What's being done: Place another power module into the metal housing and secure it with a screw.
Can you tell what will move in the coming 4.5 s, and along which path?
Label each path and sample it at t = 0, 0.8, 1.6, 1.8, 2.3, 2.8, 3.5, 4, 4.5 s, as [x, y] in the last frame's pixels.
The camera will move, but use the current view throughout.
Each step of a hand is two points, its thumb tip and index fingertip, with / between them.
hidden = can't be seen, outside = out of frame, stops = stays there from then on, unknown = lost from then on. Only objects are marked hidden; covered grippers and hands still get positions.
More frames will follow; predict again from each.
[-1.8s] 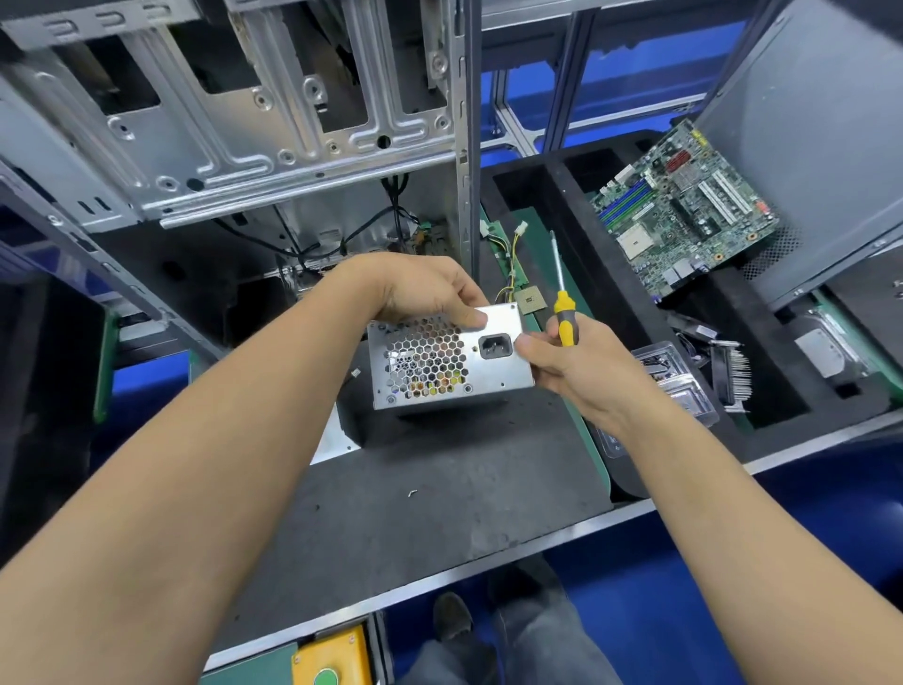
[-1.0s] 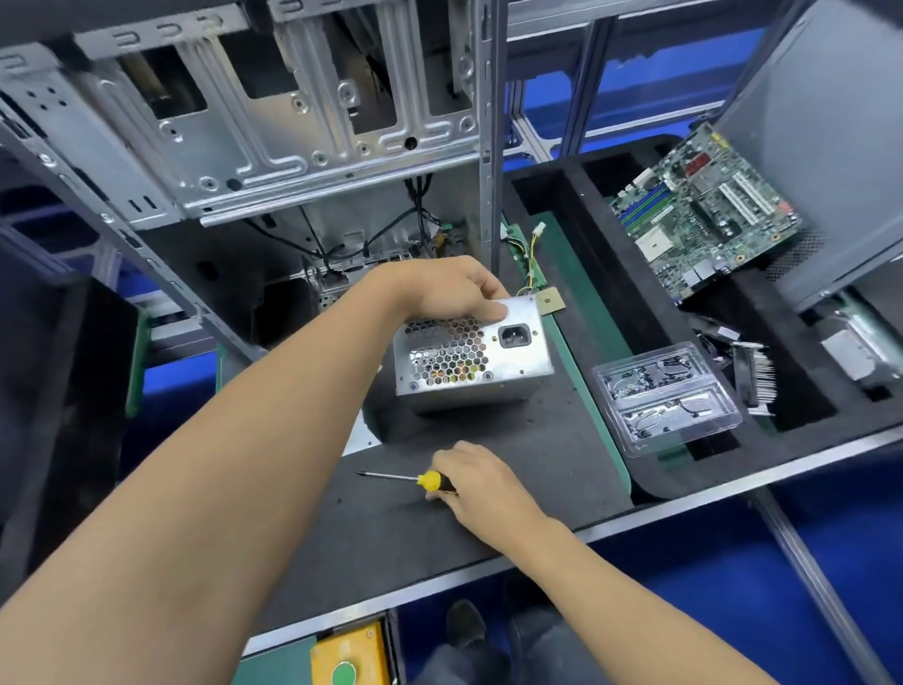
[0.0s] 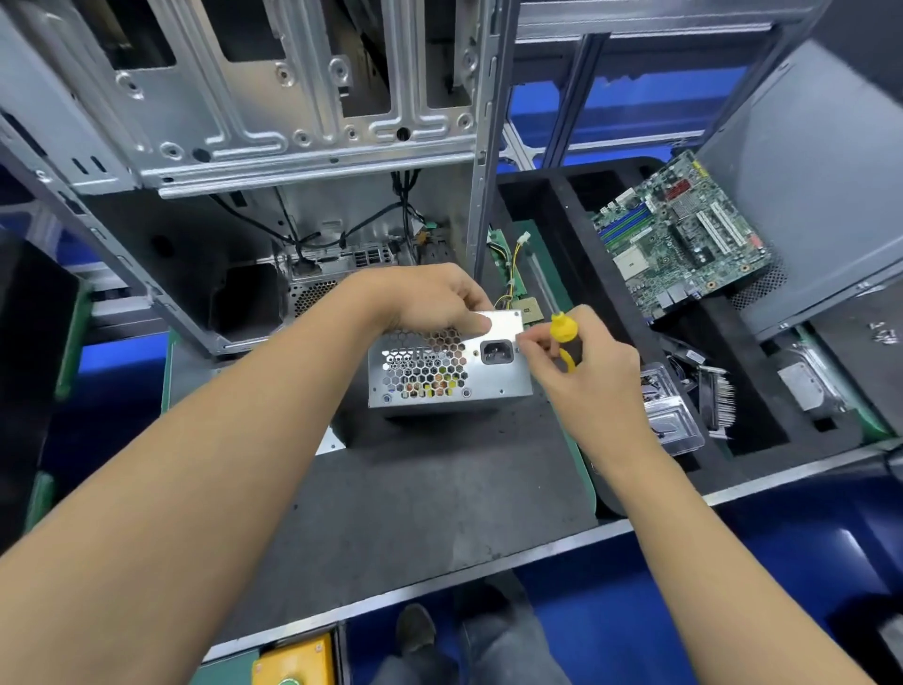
yellow and black screwdriver: [562, 325] [530, 353] [550, 338] [581, 321] [504, 337] [489, 345] [547, 302] [568, 284] [530, 287]
right hand: [530, 338]/[549, 349] [533, 351]/[535, 348] [527, 347]/[543, 355] [540, 336]/[553, 343] [476, 341]/[501, 351] [489, 347]/[498, 347] [507, 300]/[541, 324] [614, 244]/[601, 264] [549, 248]/[539, 264]

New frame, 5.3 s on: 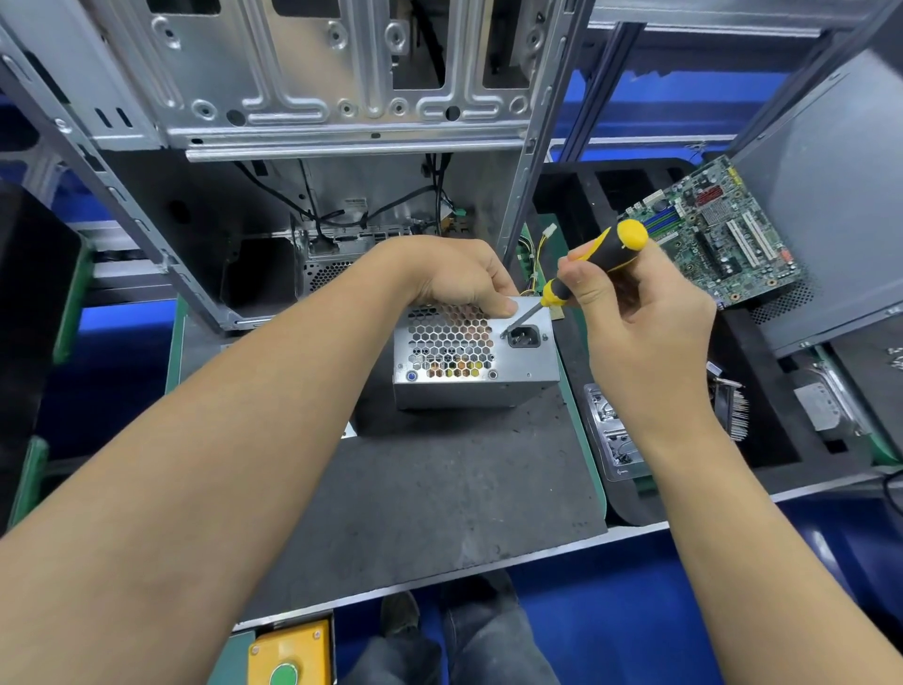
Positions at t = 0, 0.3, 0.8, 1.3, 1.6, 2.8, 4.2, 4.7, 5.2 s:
yellow and black screwdriver: [564, 287] [554, 277] [533, 290] [536, 290] [541, 283] [518, 264] [526, 270] stops
left hand: [506, 311]/[505, 326] [506, 312]/[502, 328] [501, 315]/[507, 326] [498, 314]/[500, 325] [503, 312]/[505, 328] [491, 307]/[491, 316] [494, 307]/[495, 320] [494, 304]/[477, 308] [497, 307]/[499, 323]
right hand: [572, 257]/[569, 267] [533, 274]/[572, 195] [512, 252]/[553, 238] [539, 253]/[545, 248] [546, 249]/[547, 245] [503, 222]/[517, 230] [542, 233]/[523, 256] [490, 210]/[569, 212] [510, 212]/[564, 210]

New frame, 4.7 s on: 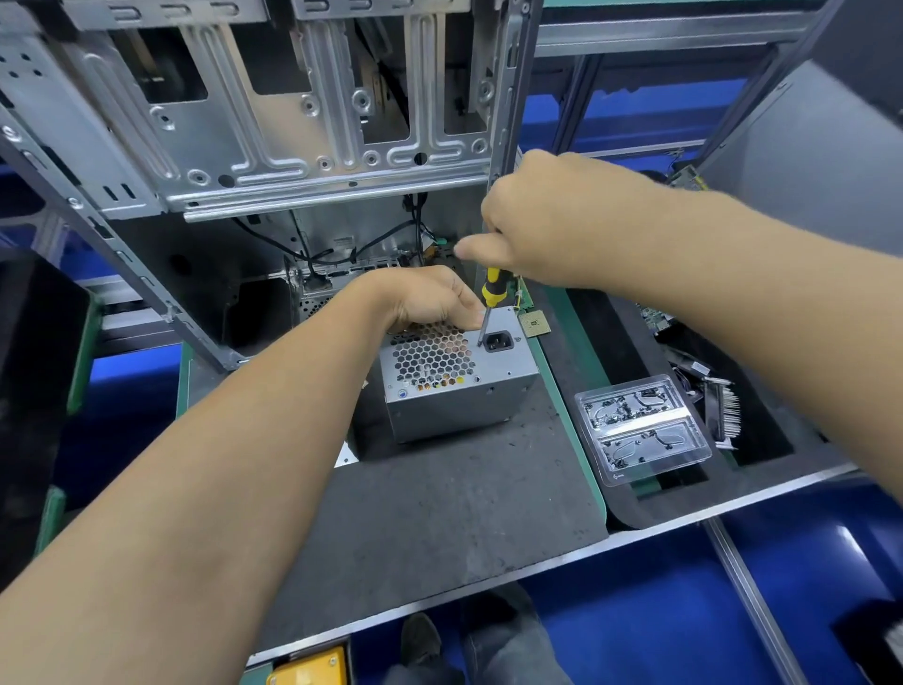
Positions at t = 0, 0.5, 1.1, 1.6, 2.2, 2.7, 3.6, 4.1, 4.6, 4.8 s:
yellow and black screwdriver: [494, 290] [499, 289] [501, 294] [492, 291] [493, 287] [490, 291] [639, 387] [636, 305] [579, 278] [575, 279]
left hand: [478, 325]/[461, 330] [481, 327]/[482, 342] [478, 328]/[482, 342] [476, 329]/[474, 339] [477, 329]/[478, 344] [476, 327]/[472, 340] [533, 335]/[494, 338] [529, 332]/[495, 340] [521, 332]/[496, 337] [521, 333]/[494, 336]
right hand: [458, 243]/[528, 238] [477, 242]/[526, 237] [467, 275]/[508, 245] [483, 277]/[484, 257] [490, 270]/[483, 277] [456, 231]/[500, 226] [619, 266]/[616, 283] [688, 197]/[685, 215] [628, 177]/[620, 202] [623, 181]/[612, 204]

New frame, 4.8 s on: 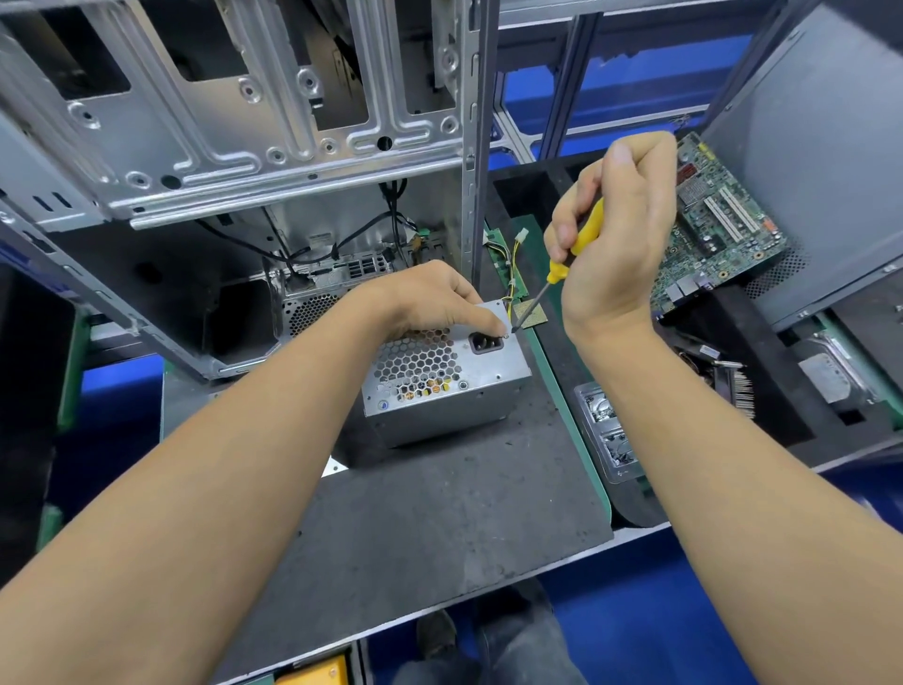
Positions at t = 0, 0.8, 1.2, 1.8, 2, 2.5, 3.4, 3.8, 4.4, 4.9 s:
yellow and black screwdriver: [559, 270] [534, 276] [502, 284] [527, 274] [527, 280] [515, 287] [523, 284] [517, 276] [514, 273] [518, 283]
right hand: [607, 154]/[595, 182] [553, 181]/[555, 189] [484, 262]/[479, 230] [500, 232]/[520, 230] [525, 255]/[516, 253] [484, 260]/[514, 235] [490, 262]/[532, 237] [506, 254]/[516, 242] [503, 254]/[502, 239] [479, 261]/[537, 238]

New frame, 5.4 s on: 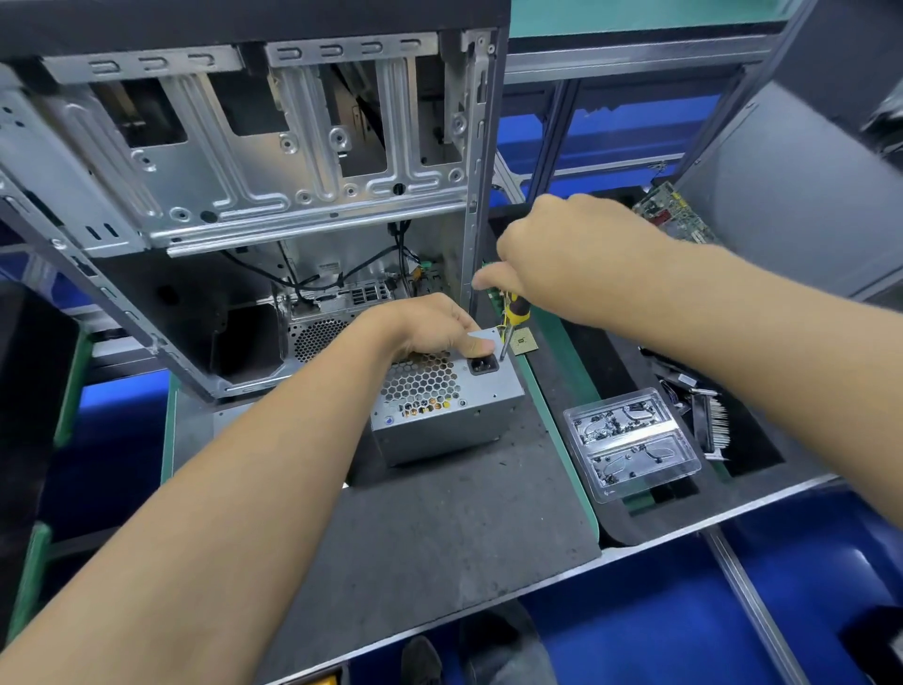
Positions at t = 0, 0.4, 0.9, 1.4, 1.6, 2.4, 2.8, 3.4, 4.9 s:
silver power supply unit: [446, 398] [447, 399] [448, 401] [456, 423] [439, 414] [445, 438] [441, 435] [446, 441] [446, 441]
yellow and black screwdriver: [516, 311] [516, 308] [511, 313] [629, 300] [621, 393] [555, 340] [526, 327] [556, 394] [575, 391]
black cooling fan: hidden hidden hidden [270, 439] [270, 439] [270, 439] [270, 439] [270, 439] [276, 412]
left hand: [496, 347]/[484, 358] [494, 348]/[484, 356] [495, 349]/[484, 361] [509, 392]/[485, 390] [509, 461]/[492, 449] [507, 502]/[500, 503] [521, 488]/[509, 455] [217, 554]/[219, 539] [305, 434]/[227, 372]
right hand: [472, 275]/[540, 265] [513, 289]/[507, 296] [450, 271]/[542, 261] [647, 313]/[651, 329] [629, 410]/[620, 425] [513, 371]/[532, 366] [497, 362]/[509, 363] [535, 402]/[545, 433] [546, 398]/[551, 421]

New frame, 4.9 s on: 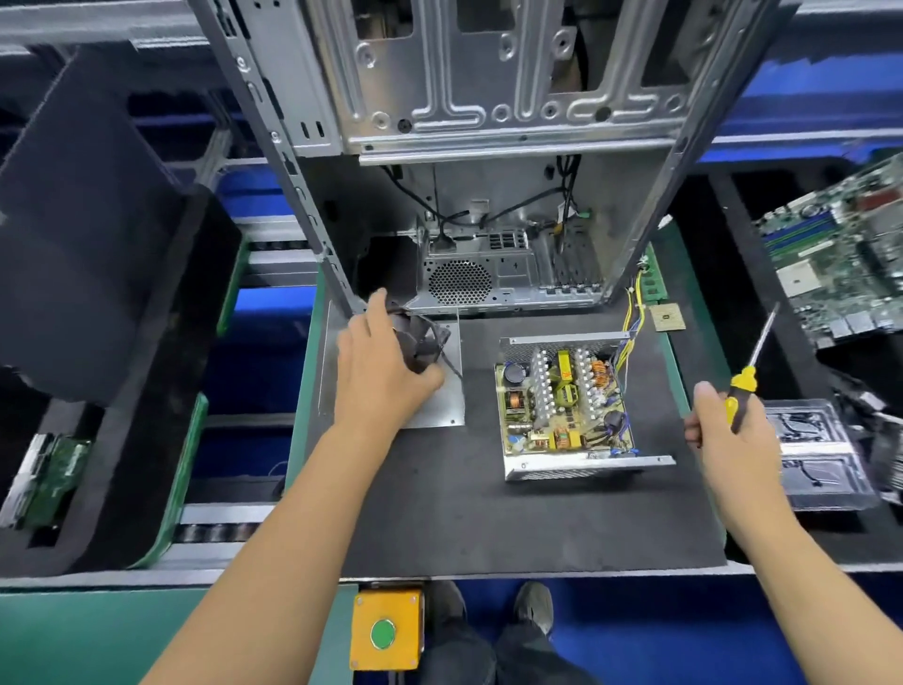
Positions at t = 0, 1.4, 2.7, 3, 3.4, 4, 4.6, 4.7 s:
yellow and black screwdriver: [744, 381] [673, 416] [662, 384] [657, 379] [649, 377] [645, 375] [660, 374] [650, 375]
left hand: [437, 365]/[378, 291] [584, 484]/[562, 425] [589, 469]/[578, 435] stops
right hand: [705, 382]/[701, 409] [665, 474]/[681, 451] [646, 427]/[661, 426] [634, 438]/[664, 421] [626, 435]/[658, 418] [625, 435]/[645, 418] stops

